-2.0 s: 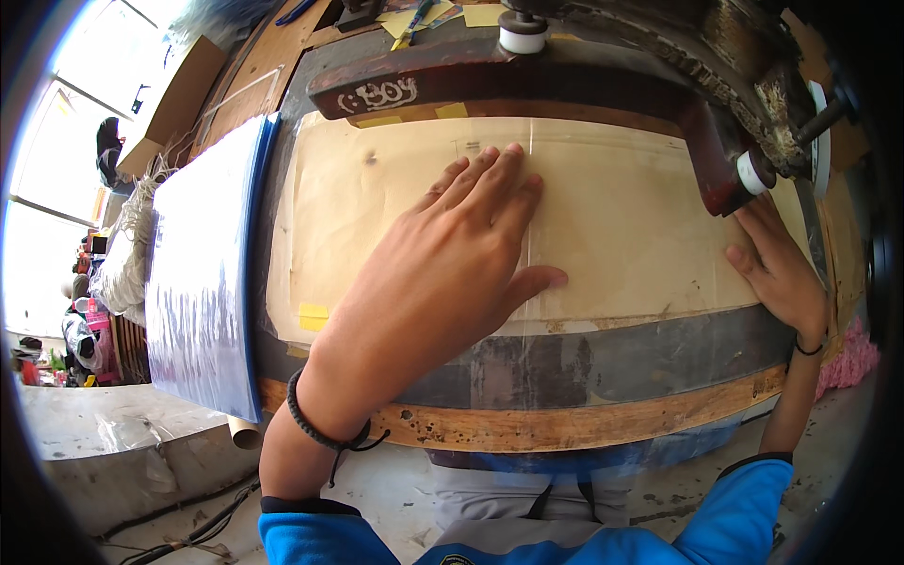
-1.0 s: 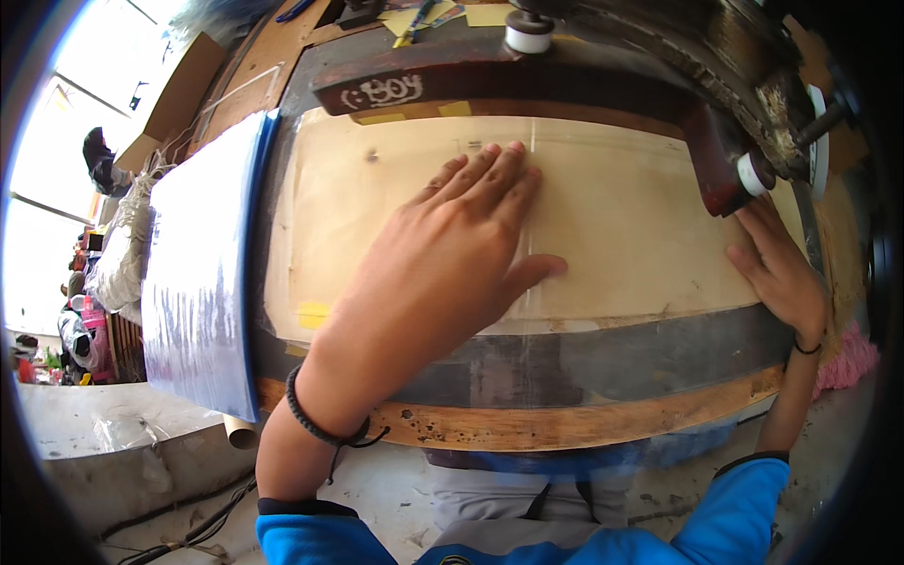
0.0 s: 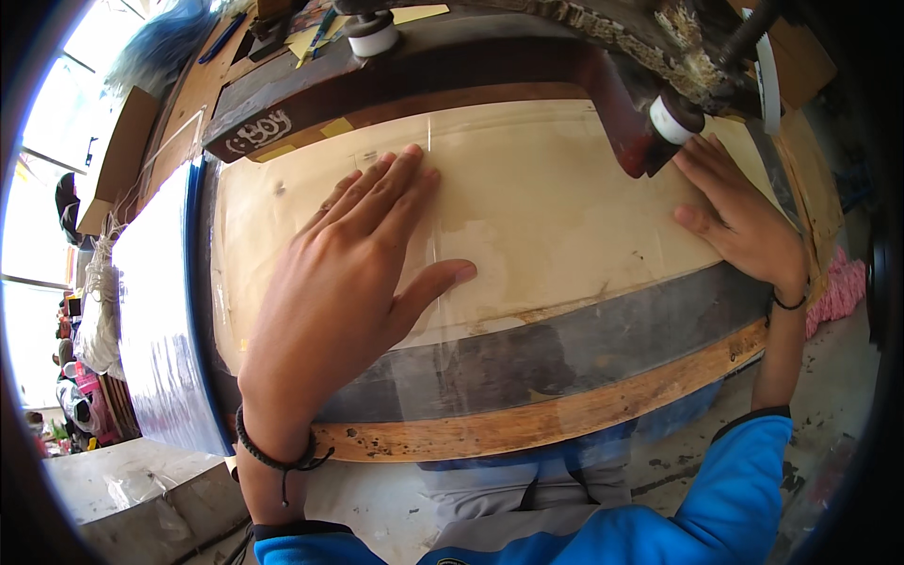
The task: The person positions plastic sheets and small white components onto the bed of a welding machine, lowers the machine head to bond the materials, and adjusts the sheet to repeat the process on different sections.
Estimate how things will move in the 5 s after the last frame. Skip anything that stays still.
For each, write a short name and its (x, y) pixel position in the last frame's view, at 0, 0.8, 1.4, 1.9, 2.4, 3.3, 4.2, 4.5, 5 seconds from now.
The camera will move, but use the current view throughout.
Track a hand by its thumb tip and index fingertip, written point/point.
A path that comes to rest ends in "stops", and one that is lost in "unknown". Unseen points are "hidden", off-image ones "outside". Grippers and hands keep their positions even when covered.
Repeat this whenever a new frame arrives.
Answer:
left hand: (456, 272)/(423, 171) (459, 266)/(425, 169) (447, 266)/(429, 168) (444, 268)/(423, 169) (456, 268)/(416, 165) (460, 257)/(414, 162) (448, 261)/(421, 160) (435, 259)/(416, 162) (438, 257)/(416, 166)

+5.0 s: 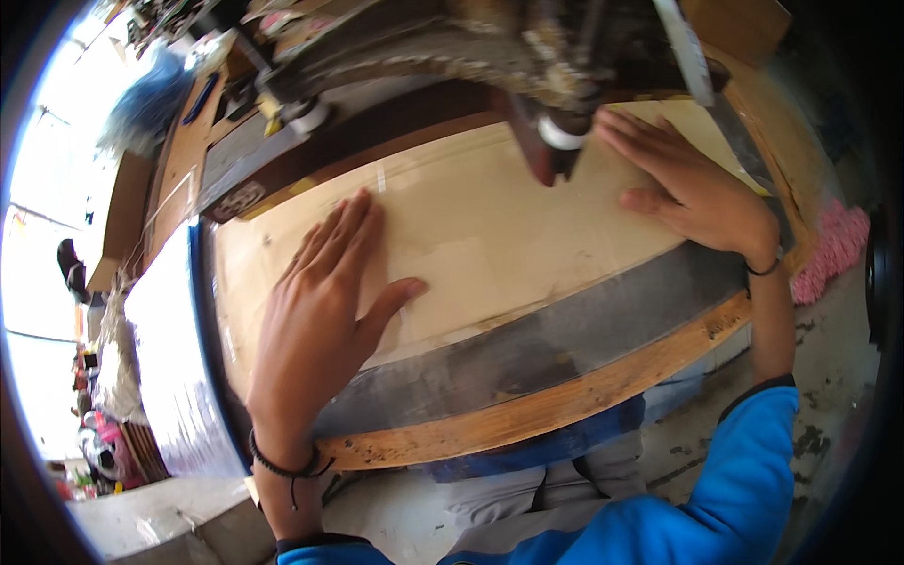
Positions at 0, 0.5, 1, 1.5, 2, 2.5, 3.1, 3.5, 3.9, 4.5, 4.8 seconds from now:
clear plastic sheet: (534, 311) (558, 300) (570, 295) (579, 303) (557, 319) (543, 318) (518, 312) (513, 309) (534, 312) (527, 317) (533, 309)
left hand: (406, 284)/(377, 207) (332, 277)/(326, 240) (322, 273)/(324, 245) (404, 368)/(376, 304) (442, 403)/(394, 342) (431, 392)/(376, 335) (389, 382)/(361, 327) (377, 384)/(352, 324) (396, 376)/(378, 312) (400, 372)/(391, 336) (403, 371)/(387, 334)
right hand: (624, 202)/(604, 126) (650, 188)/(625, 119) (652, 185)/(635, 123) (700, 220)/(680, 147) (708, 259)/(695, 211) (702, 253)/(687, 202) (684, 265)/(670, 211) (677, 269)/(663, 212) (689, 259)/(673, 217) (692, 236)/(685, 208) (690, 236)/(683, 211)

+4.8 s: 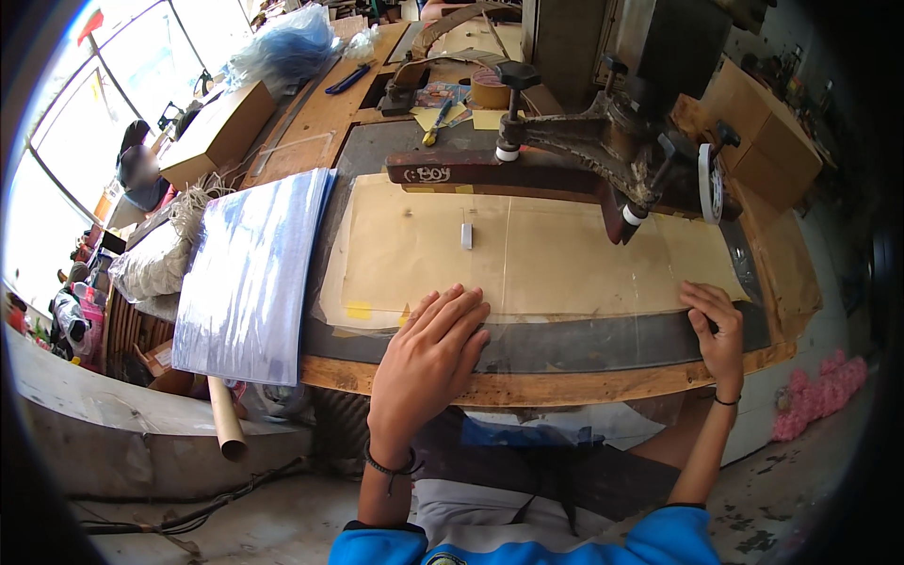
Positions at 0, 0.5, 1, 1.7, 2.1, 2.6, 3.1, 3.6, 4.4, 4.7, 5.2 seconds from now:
clear plastic sheet: (576, 325) (572, 332) (570, 330) (567, 337) (567, 337) (567, 335) (564, 338) (573, 332) (583, 337) (574, 343) (566, 334)
left hand: (483, 336)/(482, 307) (479, 335)/(482, 311) (481, 343)/(484, 315) (486, 399)/(483, 379) (496, 406)/(483, 380) (496, 405)/(481, 379) (491, 376)/(491, 360) (522, 314)/(510, 282) (527, 319)/(524, 265) (544, 273)/(537, 242) (538, 209)/(540, 204)
right hand: (687, 310)/(686, 295) (694, 305)/(689, 296) (699, 309)/(695, 301) (683, 350)/(683, 331) (684, 348)/(683, 328) (682, 347)/(683, 330) (683, 347)/(684, 330) (698, 334)/(694, 326) (665, 350)/(670, 323) (666, 342)/(667, 311) (664, 334)/(662, 304)

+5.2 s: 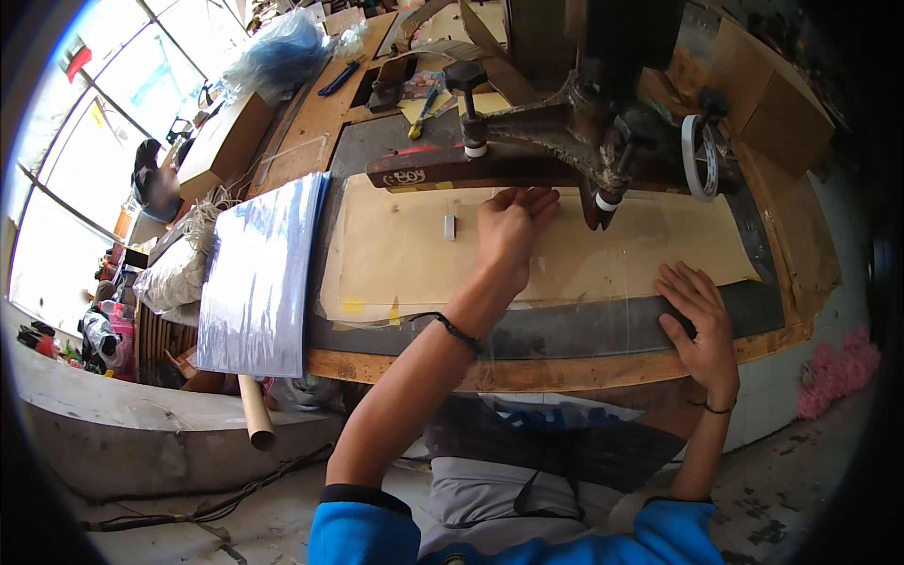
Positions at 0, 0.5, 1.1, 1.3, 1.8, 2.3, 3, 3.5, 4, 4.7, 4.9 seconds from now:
clear plastic sheet: (559, 318) (558, 315) (560, 310) (565, 311) (557, 316) (561, 318) (589, 350) (585, 331) (577, 326) (573, 310) (571, 313)
left hand: (524, 193)/(529, 187) (520, 187)/(532, 188) (510, 183)/(520, 184) (526, 205)/(539, 205) (525, 273)/(507, 227) (531, 270)/(513, 224) (520, 346)/(527, 317) (519, 354)/(523, 325) (515, 317)/(521, 277) (503, 256)/(503, 206) (540, 258)/(545, 218)

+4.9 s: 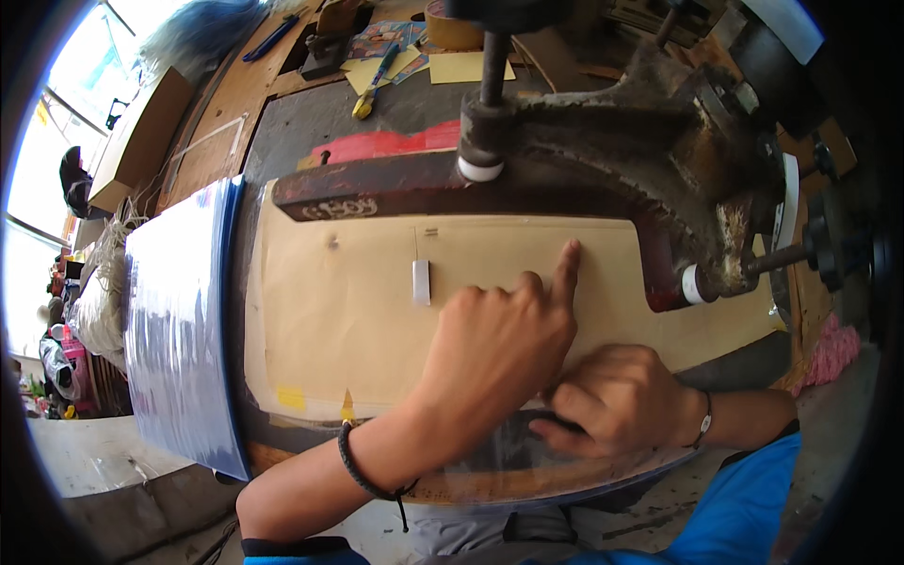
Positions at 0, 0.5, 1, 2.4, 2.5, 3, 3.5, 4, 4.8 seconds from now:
clear plastic sheet: (593, 395) (576, 384) (583, 385) (579, 379) (578, 377) (585, 379) (577, 384) (580, 364) (564, 368)
left hand: (550, 309)/(561, 249) (535, 280)/(521, 225) (532, 270)/(533, 230) (444, 197)/(471, 181) (453, 199)/(479, 184) (451, 199)/(469, 182) (497, 208)/(511, 187) (532, 309)/(538, 245) (502, 331)/(507, 270)
right hand: (540, 420)/(561, 405) (543, 402)/(557, 376) (546, 405)/(562, 386) (546, 403)/(565, 381) (545, 400)/(563, 379) (550, 398)/(568, 375) (556, 375)/(560, 362) (585, 318)/(570, 302) (549, 219)/(558, 176)

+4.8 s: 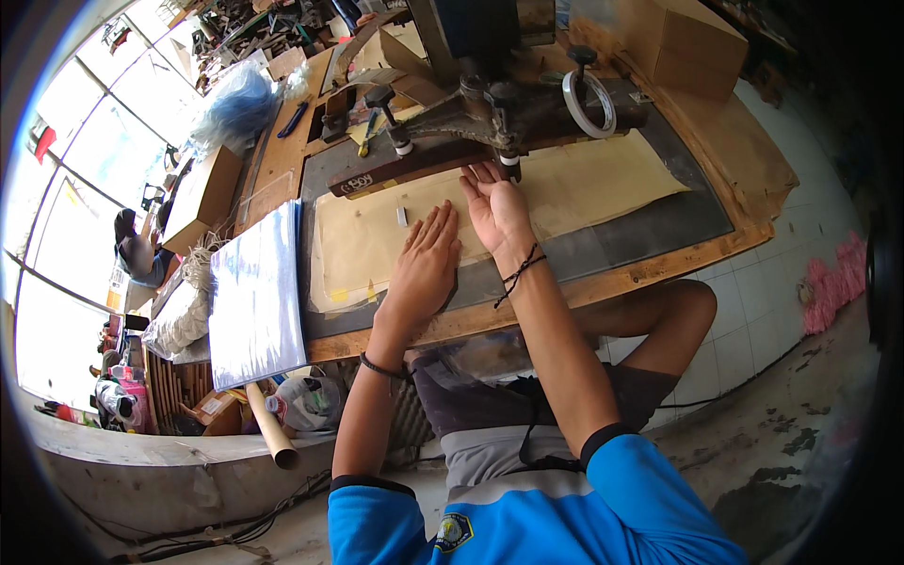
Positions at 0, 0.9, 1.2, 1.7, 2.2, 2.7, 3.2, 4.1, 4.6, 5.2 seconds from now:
clear plastic sheet: (508, 266) (503, 269) (500, 270) stops
right hand: (475, 181)/(479, 159) (631, 151)/(580, 139) (574, 156)/(521, 144) (601, 150)/(570, 131) (501, 171)/(473, 156) (428, 184)/(427, 161) (410, 187)/(401, 176) (416, 187)/(409, 172) (414, 189)/(411, 174) (444, 170)/(446, 161)

